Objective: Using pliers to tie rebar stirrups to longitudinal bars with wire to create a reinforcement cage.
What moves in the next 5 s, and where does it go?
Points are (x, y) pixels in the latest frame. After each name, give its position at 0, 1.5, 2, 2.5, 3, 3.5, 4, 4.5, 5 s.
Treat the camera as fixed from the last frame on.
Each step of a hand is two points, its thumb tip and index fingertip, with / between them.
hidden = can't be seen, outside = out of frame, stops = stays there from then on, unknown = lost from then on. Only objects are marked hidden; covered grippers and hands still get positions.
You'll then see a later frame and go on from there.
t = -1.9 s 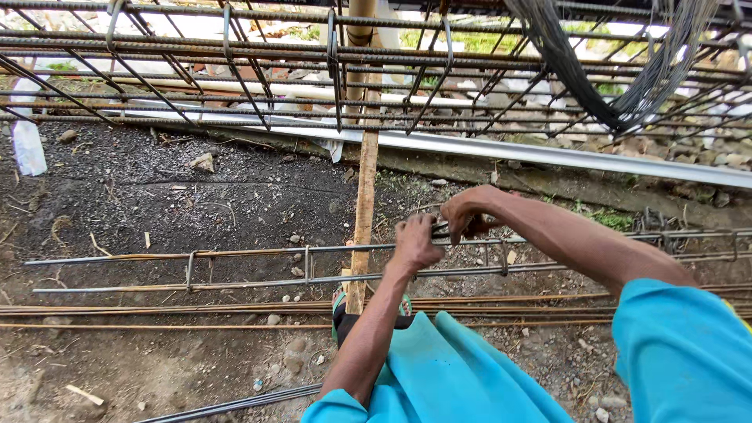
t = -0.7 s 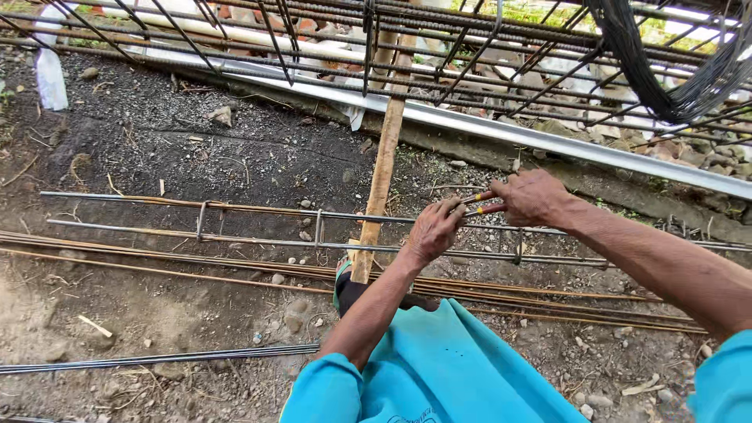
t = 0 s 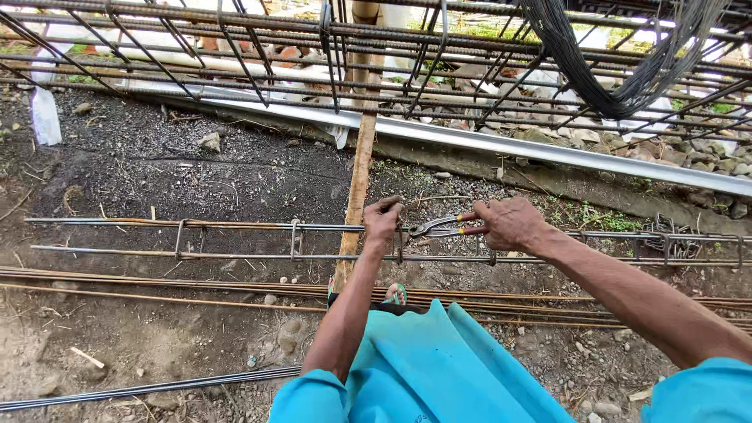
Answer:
red-handled pliers: (458, 224) (357, 306) (322, 288) (316, 274) (315, 284) (311, 293) stops
left hand: (402, 208)/(400, 200) (305, 271)/(312, 267) (285, 250)/(290, 238) (294, 241)/(295, 227) (297, 245)/(300, 242) (287, 253)/(294, 253) (283, 277)/(289, 275) (293, 270)/(293, 258) (292, 266)/(289, 262)
right hand: (493, 234)/(486, 223) (343, 307)/(343, 315) (309, 274)/(310, 280) (302, 264)/(302, 265) (300, 265)/(298, 269) (296, 265)/(297, 271) (290, 259)/(298, 264) (300, 259)/(305, 269) (297, 260)/(303, 268)

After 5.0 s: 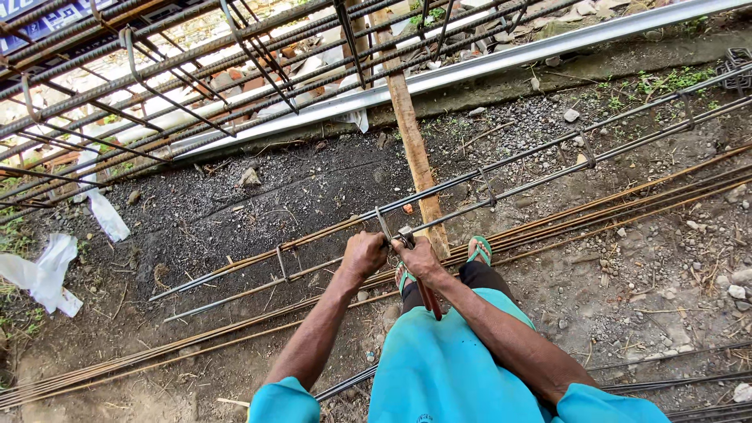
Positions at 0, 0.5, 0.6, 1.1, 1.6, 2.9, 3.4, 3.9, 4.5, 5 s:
red-handled pliers: (417, 264) (417, 266) (416, 262) (418, 267) (420, 266) (428, 288) (421, 285) (420, 290) (426, 292) (437, 288)
left hand: (384, 251)/(379, 249) (376, 248)/(368, 230) (375, 248)/(369, 231) (380, 263)/(393, 253) (376, 248)/(383, 245) (387, 244)/(388, 244) (387, 245)/(389, 242) (389, 244)/(391, 239) (423, 263)/(438, 257) (419, 249)/(430, 262)
right hand: (389, 243)/(395, 248) (391, 244)/(396, 251) (390, 244)/(394, 251) (381, 242)/(392, 248) (391, 243)/(393, 250) (421, 292)/(410, 272) (413, 307)/(397, 279) (408, 291)/(404, 280) (422, 295)/(422, 308) (457, 284)/(451, 319)

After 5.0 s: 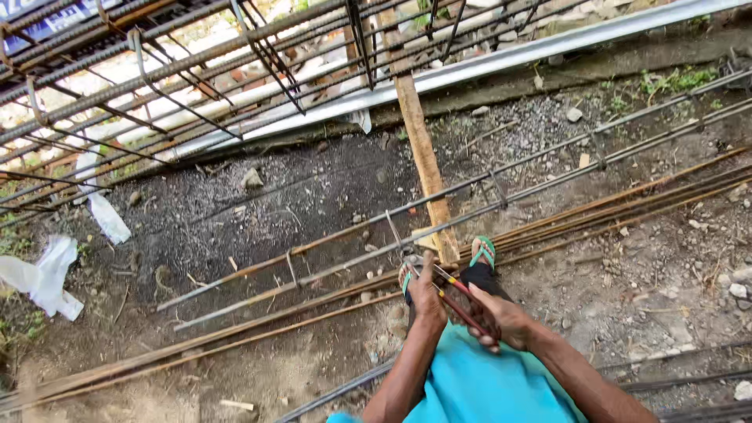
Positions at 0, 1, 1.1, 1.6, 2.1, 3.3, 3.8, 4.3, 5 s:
red-handled pliers: (449, 291) (449, 282) (450, 285) (453, 282) (451, 280) (692, 75) outside outside outside
left hand: (429, 253)/(441, 265) (443, 256)/(438, 262) (443, 258)/(435, 263) (445, 257)/(437, 258) (437, 244)/(433, 265) (549, 206)/(546, 204) (653, 59)/(641, 53) outside outside
right hand: (469, 288)/(463, 323) (465, 297)/(463, 307) (464, 298)/(459, 305) (466, 289)/(463, 304) (467, 305)/(467, 297) (657, 77)/(640, 82) outside outside outside

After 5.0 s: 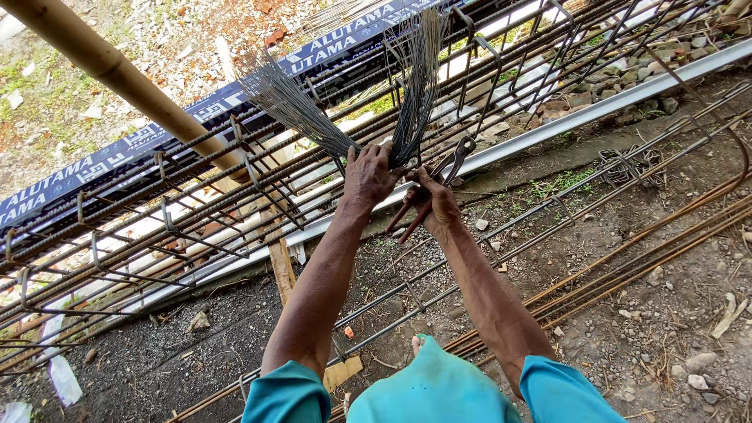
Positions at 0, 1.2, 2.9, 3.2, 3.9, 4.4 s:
red-handled pliers: (435, 186) (455, 192) hidden (658, 354) (366, 414) outside
left hand: (405, 168)/(391, 142) (393, 181)/(384, 148) (298, 136)/(320, 152) (360, 227)/(391, 229) (246, 364)/(268, 371) (200, 366)/(208, 354)
right hand: (420, 171)/(419, 171) (448, 171)/(443, 181) unknown

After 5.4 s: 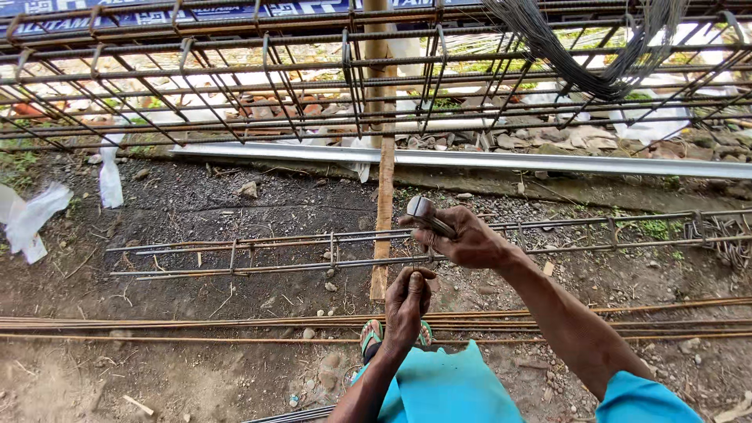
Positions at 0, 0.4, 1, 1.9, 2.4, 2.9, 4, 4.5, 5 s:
red-handled pliers: (432, 222) (434, 229) (400, 284) (376, 269) (363, 260) (365, 257) stops
thin piece of tie wire: (428, 261) (423, 260) (384, 256) (350, 251) hidden hidden (337, 240) (340, 239) (343, 247)
left hand: (419, 272)/(433, 278) (416, 271)/(430, 278) (374, 246)/(388, 249) (345, 238)/(339, 221) (341, 243)/(334, 258) (344, 243)/(336, 261) (335, 228)/(336, 232) (327, 236)/(334, 242) (335, 257)/(335, 248)
right hand: (415, 237)/(406, 236) (417, 240)/(396, 225) (398, 285)/(389, 273) (366, 272)/(364, 263) (357, 269)/(360, 272) (358, 262)/(362, 263) (347, 255)/(346, 258) stops

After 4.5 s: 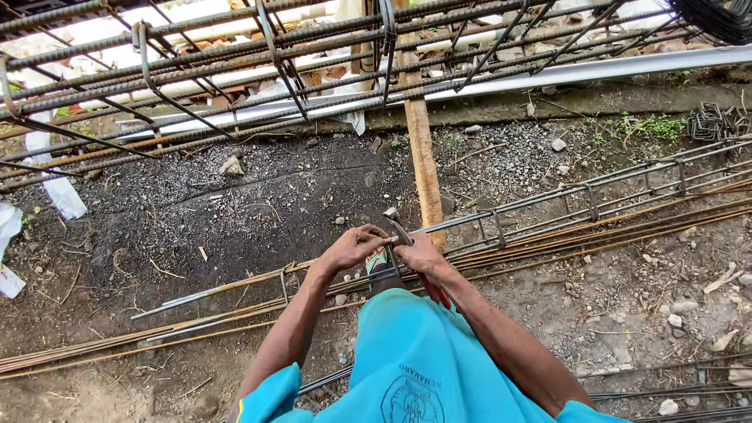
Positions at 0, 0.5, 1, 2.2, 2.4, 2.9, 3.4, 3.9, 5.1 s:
red-handled pliers: (412, 248) (413, 247) (413, 248) (416, 225) (376, 202) (406, 237) (404, 175) (462, 220) (433, 205)
thin piece of tie wire: (391, 241) (390, 243) (388, 240) (389, 238) (384, 230) (390, 241) (389, 230) (390, 236) (398, 227)
left hand: (381, 246)/(387, 246) (383, 255)/(381, 245) (381, 248)/(383, 221) (393, 241)/(388, 236) (394, 241)/(388, 239) (394, 239)/(390, 241) (389, 225)/(391, 231) (387, 227)/(387, 229) (405, 238)/(401, 222)
right hand: (398, 252)/(397, 256) (399, 251)/(394, 250) (399, 250)/(397, 252) (394, 231)/(394, 228) (384, 218)/(383, 216) (404, 249)/(405, 251) (388, 170)/(386, 170) (475, 227)/(451, 222) (439, 221)/(440, 218)

